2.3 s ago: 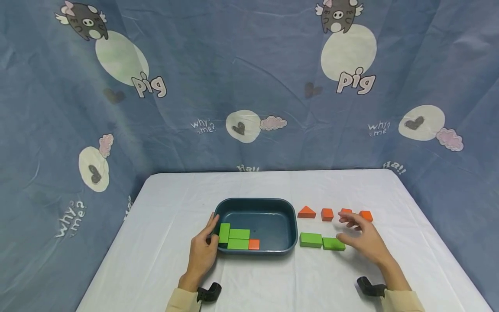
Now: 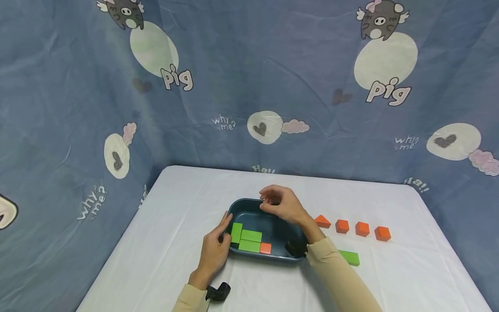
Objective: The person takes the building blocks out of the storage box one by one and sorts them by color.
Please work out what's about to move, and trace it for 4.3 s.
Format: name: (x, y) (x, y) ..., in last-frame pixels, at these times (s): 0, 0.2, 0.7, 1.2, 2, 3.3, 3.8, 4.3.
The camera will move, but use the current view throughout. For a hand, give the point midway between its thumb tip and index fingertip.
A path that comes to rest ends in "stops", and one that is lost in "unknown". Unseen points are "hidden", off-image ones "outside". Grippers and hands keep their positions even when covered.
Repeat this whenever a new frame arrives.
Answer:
green rectangular block: (251, 236) (251, 236) (251, 236) (251, 236) (253, 232) (263, 213) (285, 208) (322, 210)
right hand: (253, 201) (250, 206) (245, 220) (247, 231) (249, 228) (259, 212) (281, 207) (317, 209)

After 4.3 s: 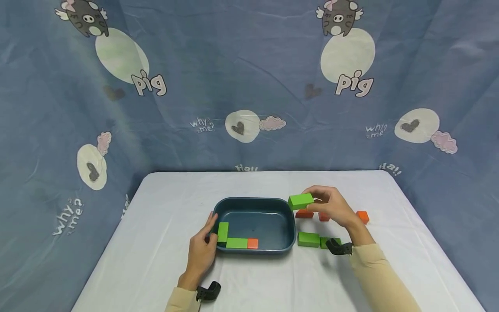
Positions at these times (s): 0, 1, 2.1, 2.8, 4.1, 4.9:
green rectangular block: (301, 202) (356, 224) (358, 241) stops
right hand: (296, 202) (350, 223) (352, 240) (354, 223) (291, 194) (247, 199)

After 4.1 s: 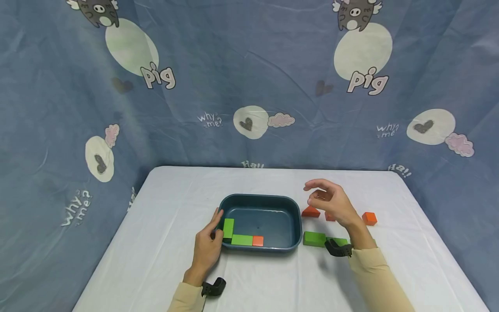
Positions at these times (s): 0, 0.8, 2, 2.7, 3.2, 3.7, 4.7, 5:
orange cube block: (258, 241) (258, 241) (258, 241) (263, 241) (260, 239) (255, 229) (304, 194) (331, 188)
right hand: (299, 193) (254, 197) (250, 235) (257, 241) (254, 239) (250, 229) (296, 195) (324, 189)

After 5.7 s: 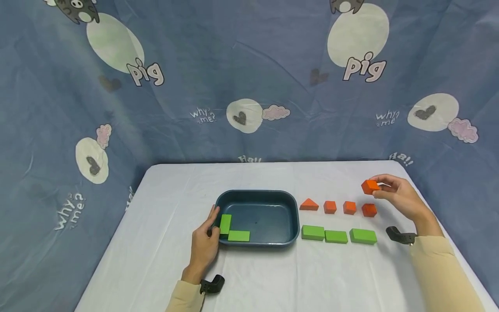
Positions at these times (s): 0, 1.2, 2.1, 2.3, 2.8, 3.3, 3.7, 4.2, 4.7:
orange cube block: (370, 186) (394, 210) (389, 212) stops
right hand: (362, 187) (385, 210) (361, 192) (343, 184) (316, 173) (294, 171) (272, 176) (255, 185) (241, 196)

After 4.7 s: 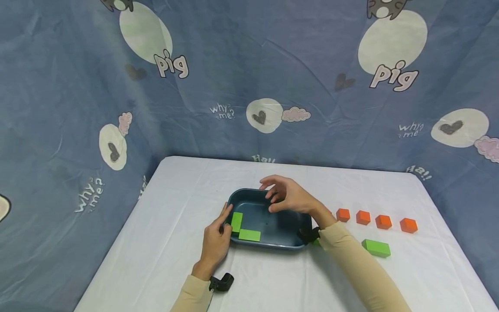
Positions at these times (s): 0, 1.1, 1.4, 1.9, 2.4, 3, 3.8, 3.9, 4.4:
green rectangular block: (249, 235) (249, 235) (250, 236) (250, 235) (252, 230) (252, 227) (263, 210) (267, 208) (289, 201)
right hand: (257, 195) (245, 227) (246, 232) (244, 232) (248, 229) (247, 224) (259, 210) (262, 208) (286, 201)

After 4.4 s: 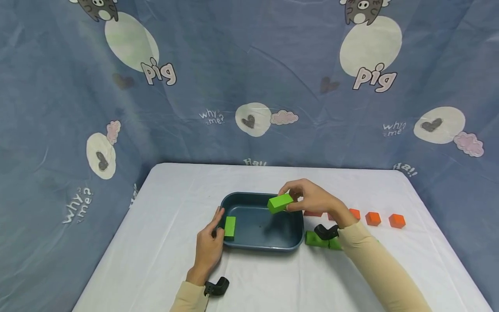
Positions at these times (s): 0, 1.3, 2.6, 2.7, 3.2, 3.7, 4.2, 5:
green rectangular block: (280, 203) (331, 200) (387, 226) (390, 230) (399, 240) (397, 242) stops
right hand: (276, 202) (325, 203) (378, 227) (380, 230) (390, 241) (389, 244) (386, 237) (363, 208)

